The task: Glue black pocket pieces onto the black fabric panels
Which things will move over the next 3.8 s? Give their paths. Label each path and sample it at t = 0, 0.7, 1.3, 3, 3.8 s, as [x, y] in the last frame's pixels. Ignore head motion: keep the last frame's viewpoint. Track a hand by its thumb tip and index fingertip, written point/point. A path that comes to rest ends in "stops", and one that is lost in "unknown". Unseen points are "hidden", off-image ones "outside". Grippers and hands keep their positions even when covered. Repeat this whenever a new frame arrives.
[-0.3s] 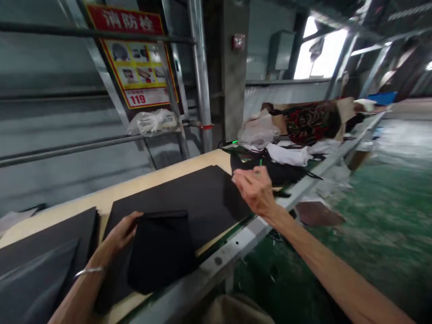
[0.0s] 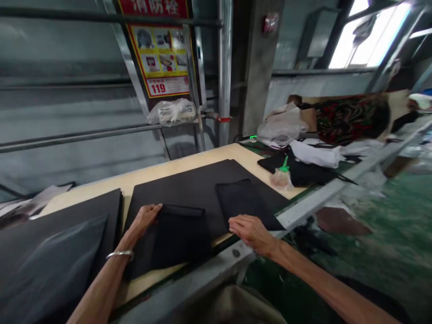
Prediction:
glue bottle with green nozzle: [282, 177] [282, 177] [282, 177] hidden [175, 201]
right hand: [229, 228]/[230, 230] [200, 215]/[190, 211] [190, 203]/[185, 195] unknown

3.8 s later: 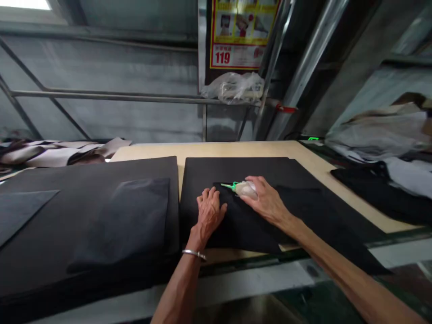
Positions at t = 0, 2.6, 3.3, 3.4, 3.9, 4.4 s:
glue bottle with green nozzle: [246, 189] [254, 185] [264, 187] [245, 187] [257, 189] [311, 191]
right hand: [243, 195]/[244, 181] [252, 187]/[248, 180] [265, 192]/[260, 184] [246, 191]/[241, 182] [260, 194]/[254, 185] [307, 190]/[309, 184]

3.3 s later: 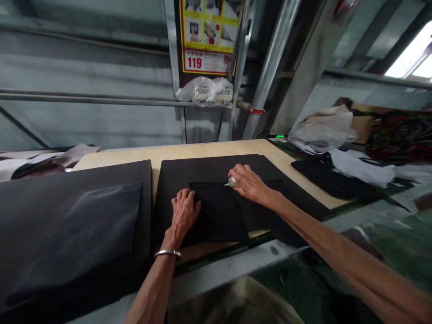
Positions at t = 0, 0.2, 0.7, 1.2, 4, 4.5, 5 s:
black fabric pocket piece: [287, 209] [287, 209] [287, 209] [287, 209] [279, 216] stops
glue bottle with green nozzle: [234, 182] [217, 183] [228, 184] [269, 180] [291, 186] [338, 178] [320, 178]
left hand: [198, 201]/[196, 194] [198, 201]/[196, 194] [198, 201]/[196, 195] [196, 199]/[195, 194] [259, 208]/[256, 198] stops
right hand: [236, 186]/[231, 179] [219, 187]/[214, 179] [232, 188]/[225, 180] [267, 180]/[270, 175] [292, 192]/[287, 183] [352, 178]/[344, 176] [325, 177]/[328, 181]

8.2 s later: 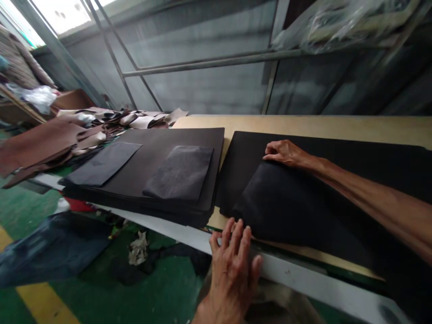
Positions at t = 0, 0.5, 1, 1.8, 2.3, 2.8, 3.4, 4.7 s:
black fabric pocket piece: [283, 205] [280, 203] [279, 201] [272, 203] [273, 201] stops
right hand: [263, 158]/[270, 157] [257, 158]/[263, 158] [253, 156]/[258, 156] [245, 157]/[249, 156] [244, 158]/[249, 157] unknown

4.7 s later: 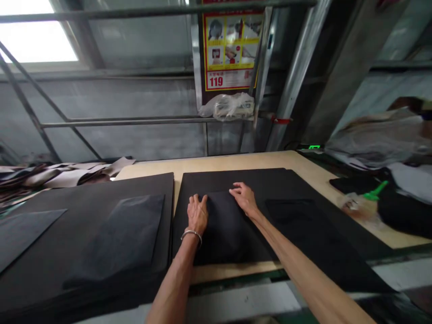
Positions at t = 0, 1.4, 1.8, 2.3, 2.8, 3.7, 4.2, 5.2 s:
black fabric pocket piece: [221, 228] [215, 236] [206, 236] [216, 233] [208, 228] [216, 225] stops
black fabric pocket piece: [314, 238] [314, 238] [314, 238] [314, 238] [305, 243] [308, 254] [365, 217] [318, 222]
left hand: [201, 204]/[207, 196] [201, 204]/[202, 199] [196, 200]/[199, 200] [199, 200]/[198, 200] [198, 198]/[196, 197] [324, 225]/[329, 228] unknown
right hand: [231, 191]/[233, 185] [209, 208]/[214, 197] [204, 207]/[202, 196] [230, 205]/[230, 200] [373, 271]/[381, 274] [409, 307]/[400, 301] outside [330, 260]/[325, 263]

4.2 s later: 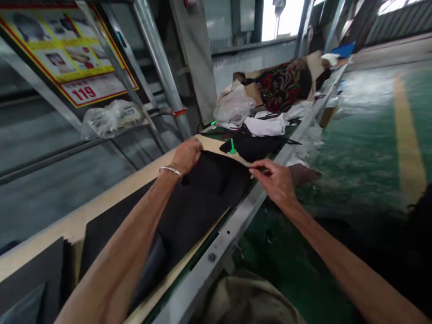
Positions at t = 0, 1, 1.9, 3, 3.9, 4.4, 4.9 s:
black fabric pocket piece: [217, 174] [212, 188] [209, 189] [211, 186] [212, 187] [214, 186] [211, 189]
right hand: [251, 170]/[250, 170] [221, 213]/[220, 217] [220, 215]/[216, 217] [244, 190]/[232, 185] [245, 190]/[237, 189] [240, 193]/[239, 191] [224, 191]/[221, 190]

